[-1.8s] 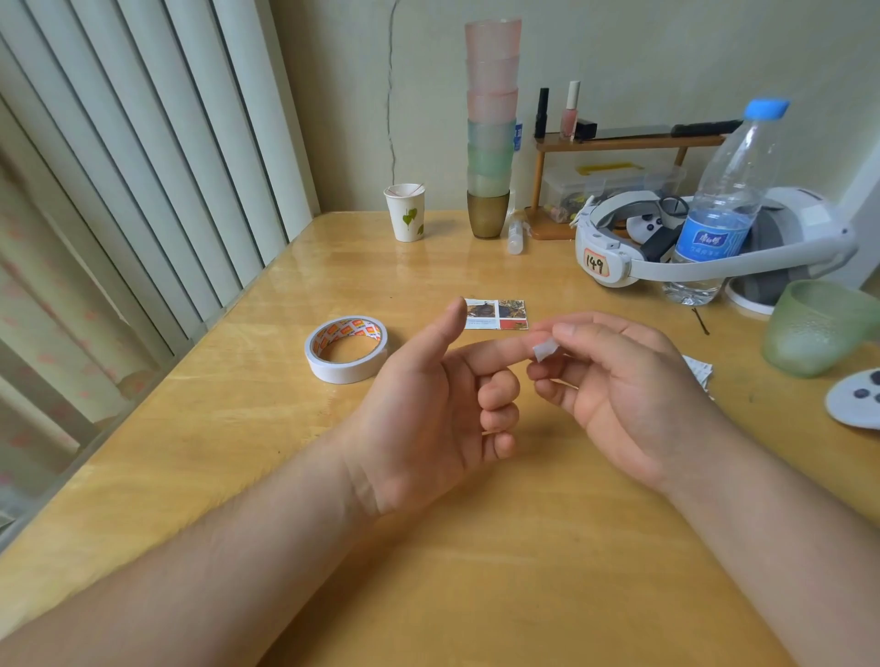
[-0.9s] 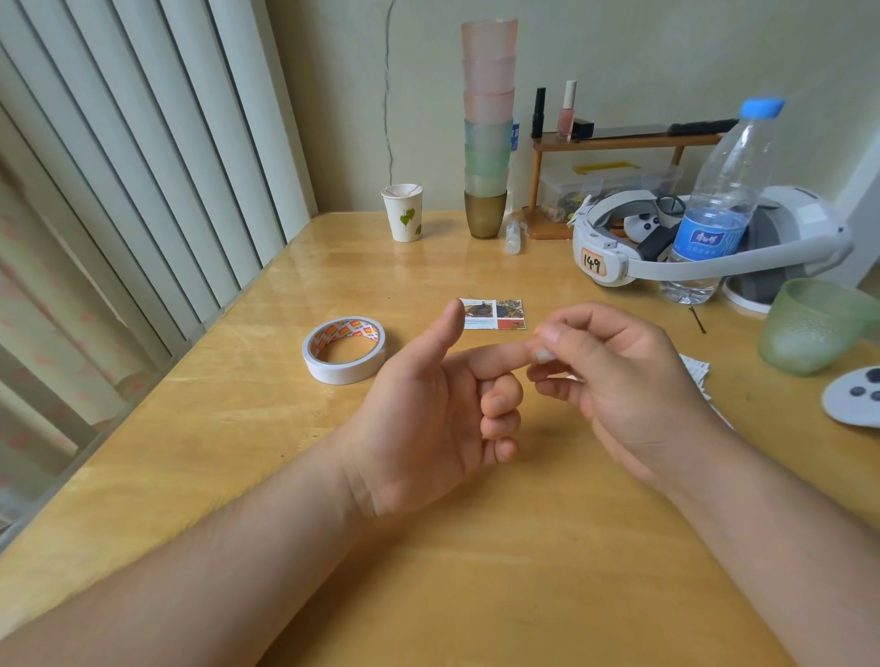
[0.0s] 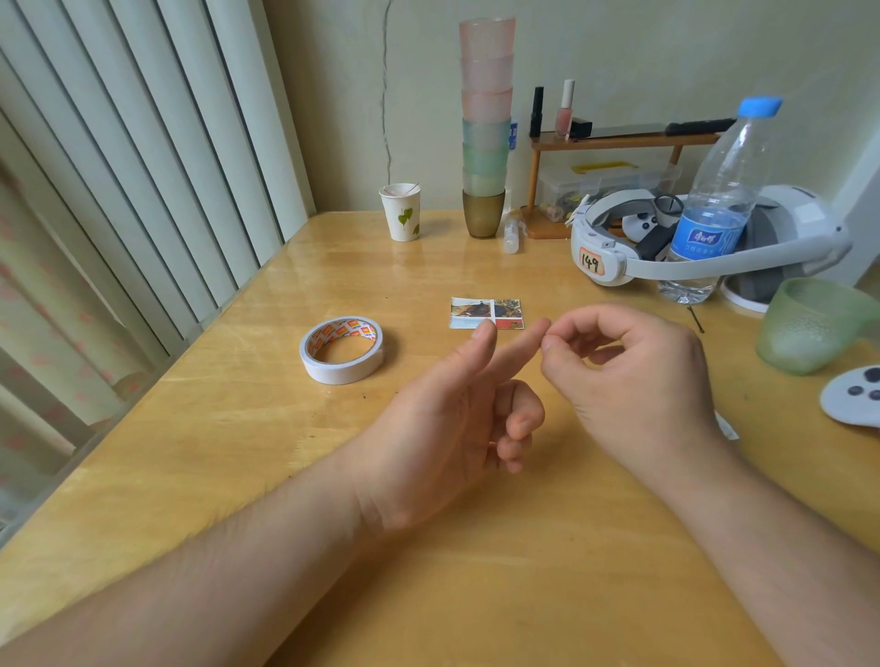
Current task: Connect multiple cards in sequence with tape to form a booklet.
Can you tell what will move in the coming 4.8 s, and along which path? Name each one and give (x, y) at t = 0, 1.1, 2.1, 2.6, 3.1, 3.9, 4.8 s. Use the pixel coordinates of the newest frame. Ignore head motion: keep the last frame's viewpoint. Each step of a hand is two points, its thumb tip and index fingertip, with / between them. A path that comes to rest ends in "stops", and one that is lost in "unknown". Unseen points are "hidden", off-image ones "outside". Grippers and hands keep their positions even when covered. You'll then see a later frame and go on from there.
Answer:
small piece of white-backed tape: hidden (521, 322) (537, 340) (538, 347) (535, 336) hidden (558, 349)
left hand: (500, 329)/(569, 335) (506, 365)/(533, 323) (518, 382)/(542, 332) (515, 380)/(546, 342) (512, 379)/(536, 331) (495, 383)/(525, 361) (500, 388)/(528, 368)
right hand: (546, 341)/(549, 345) (530, 345)/(537, 349) (537, 349)/(544, 362) (544, 353)/(549, 359) (524, 346)/(538, 338) (566, 335)/(561, 348) (614, 417)/(595, 354)

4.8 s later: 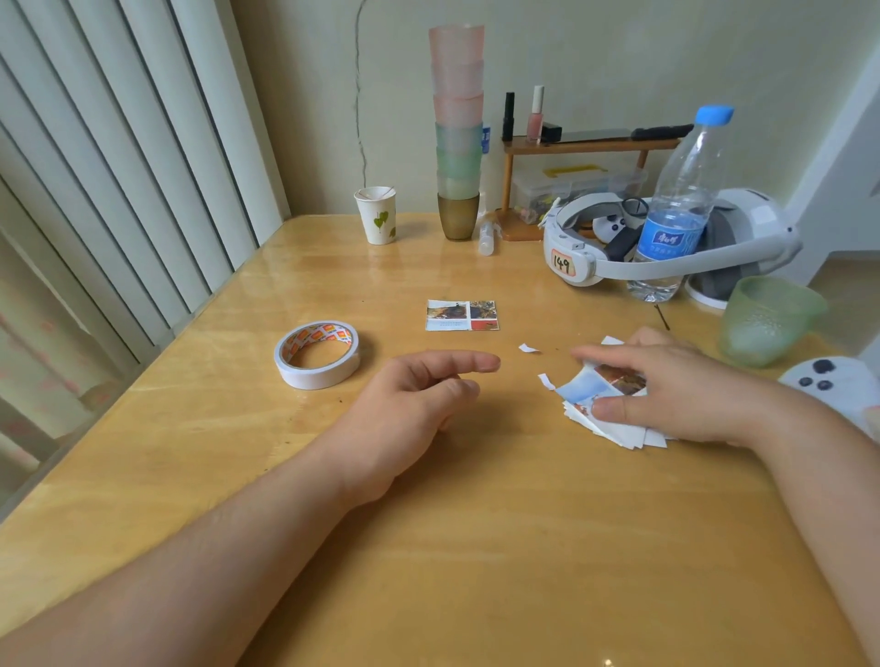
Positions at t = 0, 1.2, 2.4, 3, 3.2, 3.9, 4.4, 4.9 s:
card with pale blue and autumn pictures: (600, 385) (634, 378) (519, 371) (528, 375) (524, 381) (543, 372) (543, 367) (538, 361)
left hand: (473, 388)/(500, 368) (471, 390)/(499, 373) (499, 402)/(514, 354) (481, 403)/(520, 354) (477, 395)/(528, 352) (479, 384)/(540, 348) (490, 438)/(541, 350) (475, 409)/(523, 336)
right hand: (585, 413)/(567, 352) (623, 366)/(629, 357) (533, 354)/(511, 355) (525, 358)/(524, 351) (524, 356)/(498, 354) (536, 355)/(524, 342) (540, 352)/(522, 340) (544, 339)/(525, 336)

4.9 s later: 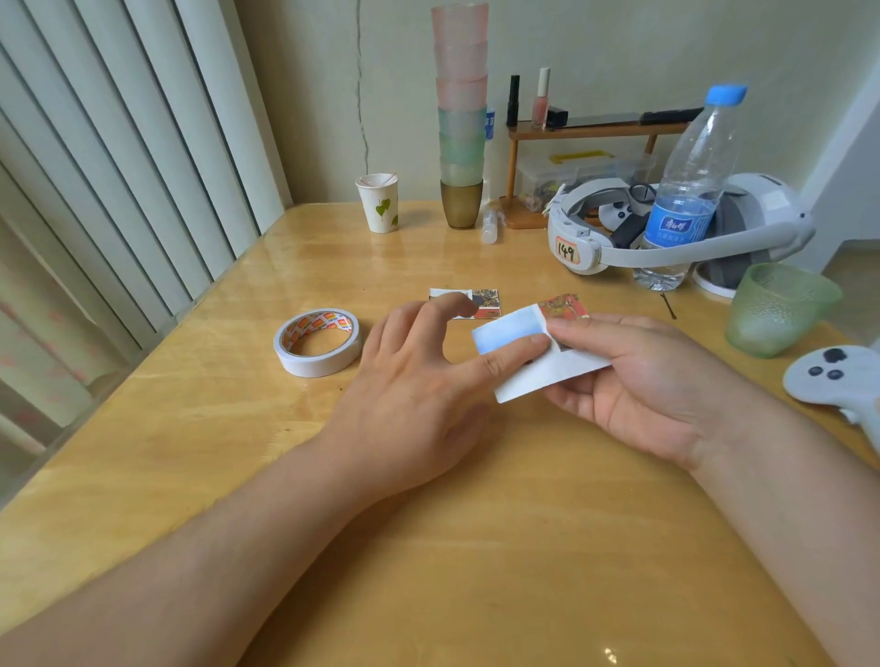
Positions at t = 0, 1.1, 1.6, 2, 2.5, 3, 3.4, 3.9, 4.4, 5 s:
card with pale blue and autumn pictures: (540, 349) (541, 356) (537, 335) (529, 329) (524, 339) (513, 344) (497, 351) (470, 337) (475, 340) (476, 344)
white card with dark blue picture and printed back: hidden hidden hidden hidden hidden hidden hidden (633, 377) (635, 386) (659, 369)
left hand: (476, 398)/(525, 324) (510, 439)/(539, 342) (519, 465)/(537, 306) (516, 453)/(517, 303) (514, 446)/(516, 307) (466, 369)/(455, 287) (460, 350)/(490, 369) (442, 336)/(470, 362) (447, 340)/(469, 357) (448, 343)/(475, 356)
right hand: (546, 326)/(527, 324) (542, 348)/(528, 321) (542, 324)/(516, 293) (540, 326)/(511, 298) (533, 344)/(503, 319) (522, 354)/(510, 331) (531, 338)/(515, 330) (607, 376)/(603, 346) (610, 393)/(617, 343) (643, 349)/(654, 344)

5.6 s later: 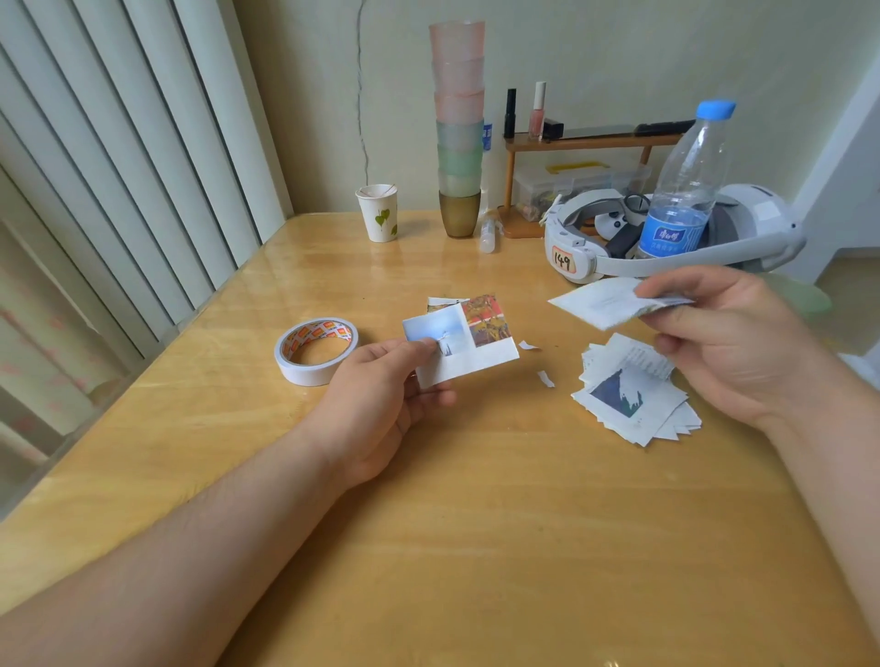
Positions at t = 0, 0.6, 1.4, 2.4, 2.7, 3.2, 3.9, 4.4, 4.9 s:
card with pale blue and autumn pictures: (461, 341) (461, 342) (479, 338) (459, 330) (453, 341) hidden hidden hidden hidden
white card with dark blue picture and printed back: (619, 301) (568, 334) (481, 382) (508, 358) (512, 353) (509, 351) (508, 352) (512, 366) (501, 378)
left hand: (434, 347)/(453, 354) (434, 347)/(453, 354) (458, 363)/(471, 347) (469, 366)/(483, 349) (461, 369)/(488, 352) (469, 368)/(487, 354) (468, 371)/(482, 360) (480, 379)/(492, 360) (485, 367)/(493, 373)
right hand: (631, 317)/(635, 297) (589, 332)/(583, 279) (502, 383)/(523, 380) (527, 355)/(548, 350) (530, 351)/(553, 347) (527, 352)/(550, 346) (528, 357)/(556, 334) (505, 375)/(508, 343) (499, 382)/(485, 358)

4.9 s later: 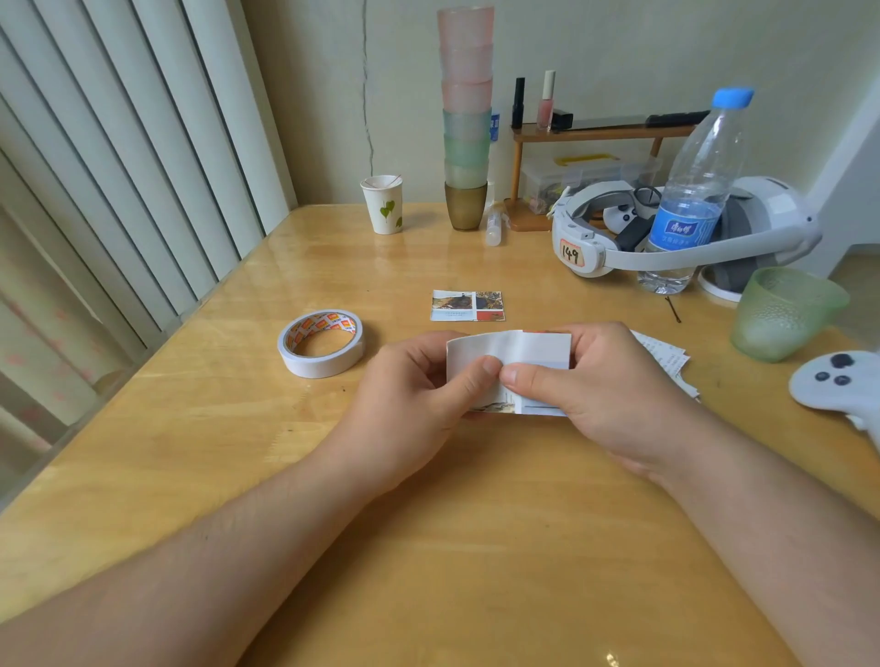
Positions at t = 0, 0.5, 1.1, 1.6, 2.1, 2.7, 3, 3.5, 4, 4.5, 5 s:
roll of white double-sided tape: (320, 342) (320, 342) (320, 342) (320, 342) (320, 342) (320, 342) (320, 342) (365, 335) (418, 325) (453, 334) (447, 348)
white card with dark blue picture and printed back: (509, 371) (509, 371) (519, 383) (496, 355) (498, 342) (455, 273) (463, 296) (447, 303) (456, 300) stops
left hand: (492, 361)/(500, 366) (494, 367)/(510, 373) (501, 369)/(512, 408) (482, 348)/(490, 386) (472, 337)/(487, 376) (421, 303)/(428, 321) (446, 331)/(445, 353) (395, 352)/(401, 322) (421, 348)/(427, 345) (473, 377)/(465, 366) (470, 373)/(450, 374)
right hand: (507, 375)/(492, 351) (508, 357)/(501, 366) (509, 350)/(506, 367) (504, 346)/(493, 362) (519, 334)/(516, 365) (501, 270)/(499, 265) (497, 285)/(497, 285) (480, 293)/(478, 309) (481, 343)/(470, 314) (484, 344)/(481, 318) (481, 347)/(491, 349)

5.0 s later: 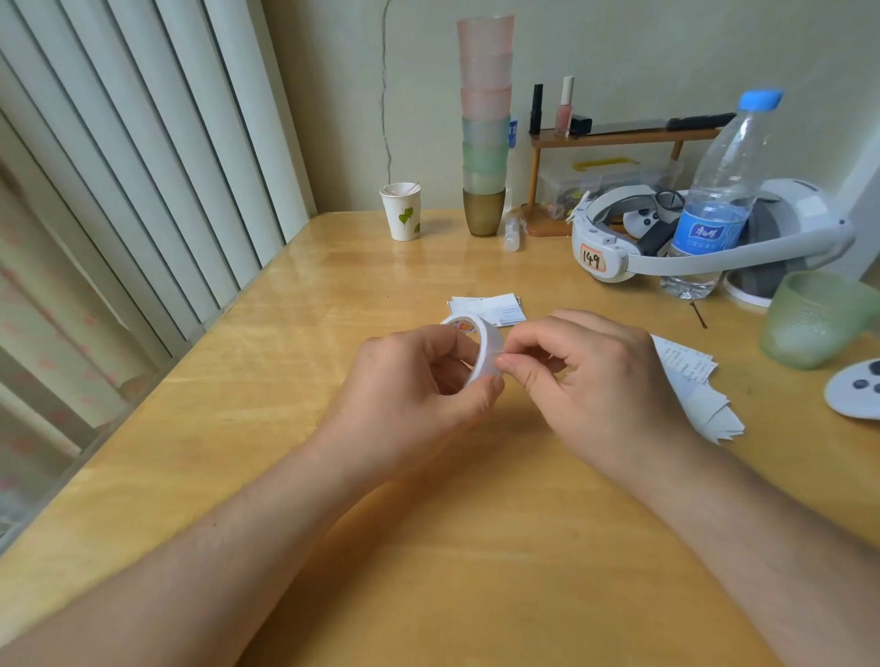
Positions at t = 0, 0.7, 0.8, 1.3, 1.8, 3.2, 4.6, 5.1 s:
roll of white double-sided tape: (472, 353) (465, 365) (464, 362) (478, 391) (479, 391) (339, 375) stops
small piece of white-backed tape: hidden hidden hidden hidden (495, 347) (500, 310) (501, 341) (514, 336)
left hand: (495, 379)/(475, 380) (496, 368)/(485, 359) (491, 360)/(486, 355) (488, 352)/(488, 356) (488, 335)/(485, 352) (478, 366)/(525, 321) (469, 321)/(510, 350) (465, 304)/(540, 342)
right hand: (505, 353)/(516, 355) (497, 368)/(502, 372) (500, 361)/(505, 368) (508, 346)/(510, 353) (516, 342)/(510, 352) (542, 332)/(496, 314) (509, 333)/(502, 322) (521, 332)/(522, 318)

